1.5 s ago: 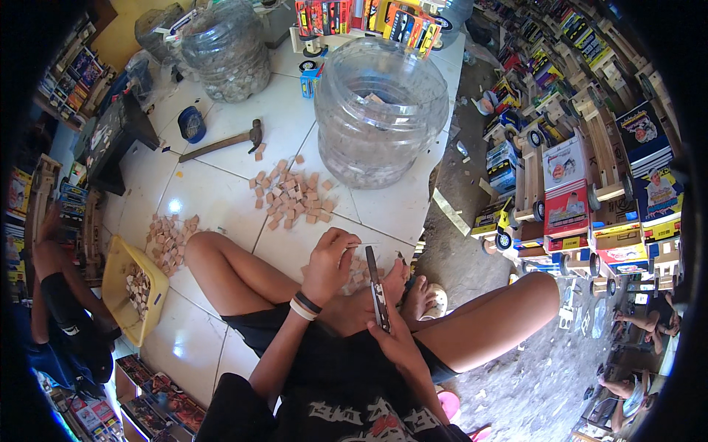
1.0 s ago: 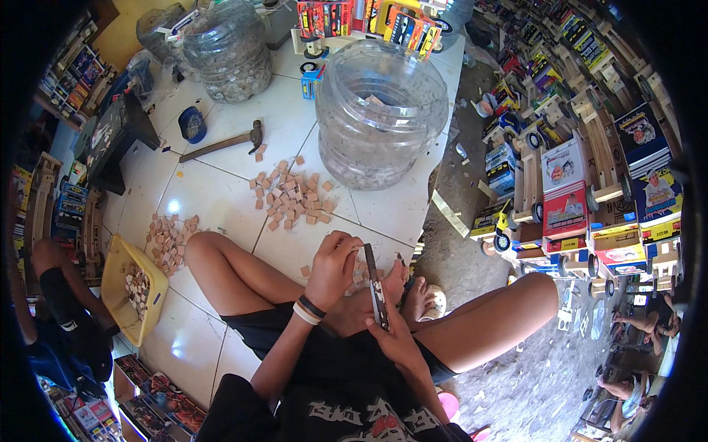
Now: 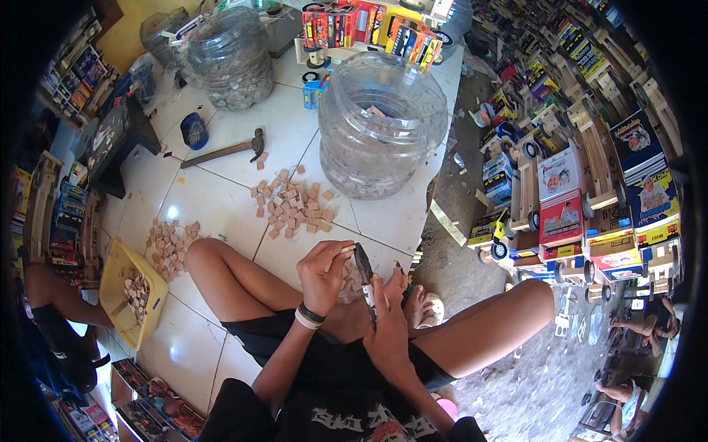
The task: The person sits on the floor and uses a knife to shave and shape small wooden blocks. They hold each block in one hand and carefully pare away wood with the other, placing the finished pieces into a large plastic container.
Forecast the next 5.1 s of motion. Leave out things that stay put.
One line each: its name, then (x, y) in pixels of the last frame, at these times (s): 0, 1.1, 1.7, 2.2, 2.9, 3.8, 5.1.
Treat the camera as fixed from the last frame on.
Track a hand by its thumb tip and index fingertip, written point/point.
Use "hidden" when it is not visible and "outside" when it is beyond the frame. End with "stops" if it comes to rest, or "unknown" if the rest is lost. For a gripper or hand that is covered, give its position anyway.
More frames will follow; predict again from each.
metal pliers with worn handles: (368, 287) (368, 288) (367, 294) (362, 302) (368, 301) (368, 299) (375, 302)
small square wooden block: (347, 248) (326, 246) (328, 250) (334, 254) (335, 252) (350, 267) hidden
left hand: (344, 253)/(349, 242) (327, 245)/(331, 253) (332, 248)/(333, 255) (344, 256)/(355, 252) (335, 252)/(338, 251) (352, 265)/(353, 259) (329, 267)/(329, 257)
right hand: (374, 317)/(378, 275) (366, 319)/(373, 280) (367, 323)/(373, 286) (367, 343)/(357, 311) (367, 336)/(367, 305) (369, 336)/(363, 310) (365, 324)/(365, 320)

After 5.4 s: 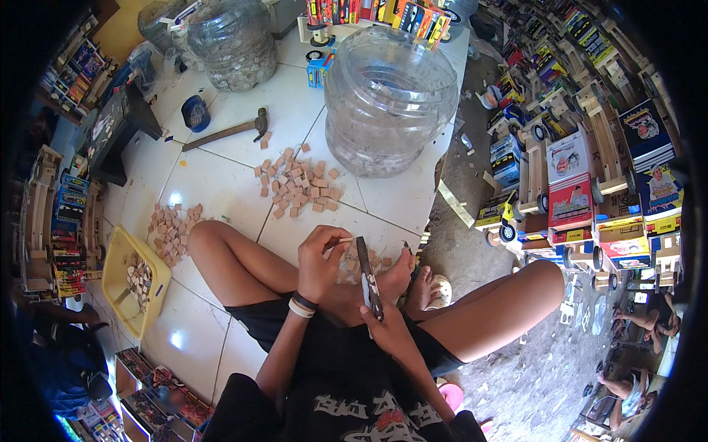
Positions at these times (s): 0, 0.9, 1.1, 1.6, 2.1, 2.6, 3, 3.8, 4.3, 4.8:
small square wooden block: (345, 240) (345, 239) (344, 238) (346, 239) (329, 227) (334, 230) (334, 234) (346, 234) (356, 243) (353, 244)
left hand: (346, 245)/(346, 235) (344, 243)/(344, 235) (345, 243)/(346, 232) (341, 240)/(345, 231) (330, 225)/(337, 225) (335, 228)/(338, 229) (351, 233)/(352, 219) (347, 233)/(352, 231) (354, 242)/(358, 236) (352, 247)/(356, 240)
right hand: (362, 307)/(365, 298) (363, 308)/(370, 289) (362, 307)/(369, 290) (368, 306)/(380, 275) (378, 299)/(385, 266) (370, 303)/(376, 270) (367, 307)/(371, 282) (376, 307)/(370, 300) (374, 309)/(368, 293) (368, 313)/(359, 303)

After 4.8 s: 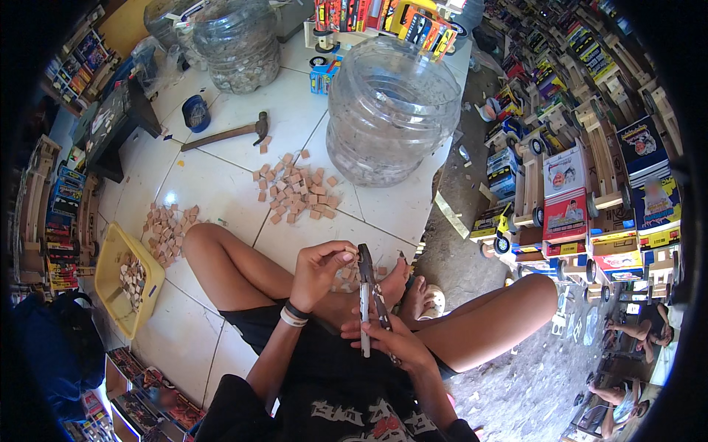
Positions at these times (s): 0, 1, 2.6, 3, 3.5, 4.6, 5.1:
metal pliers with worn handles: (368, 288) (384, 288) (371, 285) (369, 284) (360, 282) (370, 286) (371, 286)
small square wooden block: hidden hidden (349, 248) (348, 246) (342, 245) (331, 237) (332, 240)
left hand: (349, 255)/(353, 248) (344, 248)/(343, 236) (351, 252)/(350, 243) (350, 250)/(351, 240) (341, 246)/(341, 237) (331, 241)/(336, 233) (334, 242)/(337, 236)
right hand: (363, 322)/(354, 311) (374, 314)/(379, 301) (365, 315)/(374, 292) (363, 319)/(368, 297) (364, 315)/(374, 272) (367, 313)/(375, 276) (366, 315)/(375, 277)

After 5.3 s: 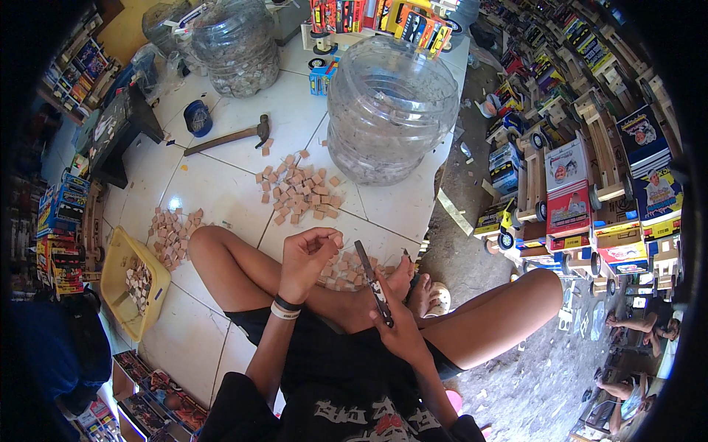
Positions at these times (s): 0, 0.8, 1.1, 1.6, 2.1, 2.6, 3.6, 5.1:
small square wooden block: (335, 239) (338, 240) (337, 239) (343, 238) (348, 246) (345, 242) (367, 262) hidden
left hand: (338, 241)/(341, 235) (340, 242)/(343, 236) (342, 239)/(341, 233) (345, 239)/(346, 231) (360, 249)/(369, 244) (344, 242)/(352, 241) (369, 264)/(372, 256) (352, 248)/(346, 233)
right hand: (371, 313)/(379, 276) (370, 316)/(378, 279) (368, 317)/(378, 279) (376, 318)/(383, 278) (374, 333)/(367, 311) (378, 330)/(372, 307) (381, 327)/(371, 317) (375, 317)/(378, 305)

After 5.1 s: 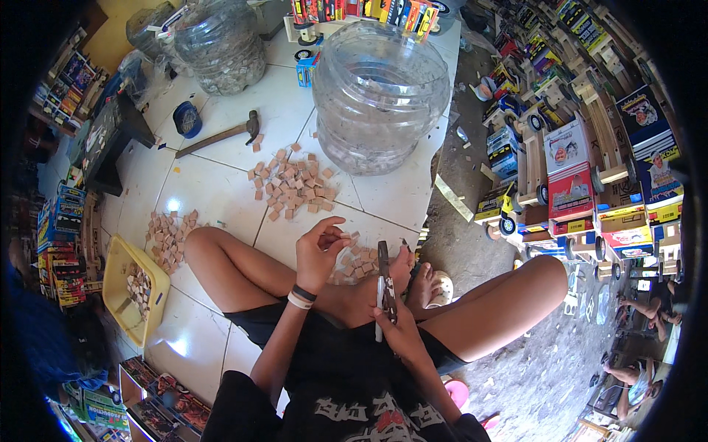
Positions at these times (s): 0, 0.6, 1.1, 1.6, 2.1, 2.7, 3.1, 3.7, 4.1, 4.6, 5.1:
metal pliers with worn handles: (385, 283) (375, 280) (375, 280) (376, 280) (376, 280) (365, 275) (383, 272) (371, 282) (371, 287) (366, 288) (379, 285)
small square wooden block: (344, 235) (349, 240) (351, 240) (350, 240) (349, 240) (344, 236) (326, 233) (330, 235) (334, 239) (337, 236) (342, 240)
left hand: (348, 241)/(342, 226) (351, 245)/(347, 238) (351, 245)/(348, 238) (351, 244)/(347, 237) (351, 245)/(348, 239) (344, 237)/(342, 228) (327, 233)/(327, 225) (332, 235)/(333, 228) (350, 241)/(350, 230) (348, 241)/(356, 233) (341, 239)/(348, 238)
right hand: (375, 310)/(378, 297) (367, 311)/(371, 293) (368, 312)/(378, 284) (369, 313)/(378, 284) (369, 314)/(377, 284) (372, 310)/(377, 264) (381, 300)/(390, 263) (368, 311)/(375, 271) (367, 312)/(378, 273) (373, 329)/(358, 305) (376, 313)/(375, 290)

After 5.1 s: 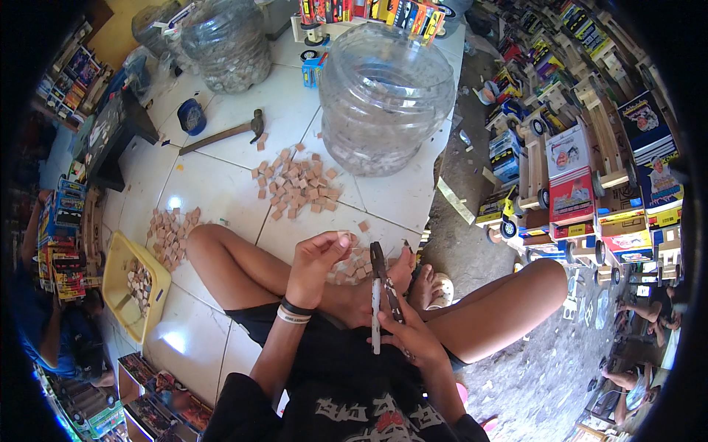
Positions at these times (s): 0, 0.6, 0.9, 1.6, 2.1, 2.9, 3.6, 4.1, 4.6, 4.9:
small square wooden block: (345, 240) (357, 245) (357, 253) hidden hidden hidden hidden hidden hidden hidden
small square wooden block: (363, 227) (363, 227) (363, 227) (360, 223) (349, 234) (355, 240) (355, 238) (343, 228) stops
left hand: (344, 239)/(351, 238) (360, 251)/(363, 243) (357, 255)/(360, 247) (356, 233)/(361, 220) (353, 238)/(353, 229) (358, 241)/(359, 234) (353, 241)/(357, 231) (345, 233)/(348, 227) stops
right hand: (378, 313)/(376, 291) (376, 317)/(367, 301) (364, 318)/(359, 314) (380, 304)/(385, 288) (373, 311)/(382, 284) (371, 306)/(384, 272) (370, 305)/(384, 266) (378, 299)/(392, 261) (379, 306)/(387, 268) (376, 306)/(385, 267)

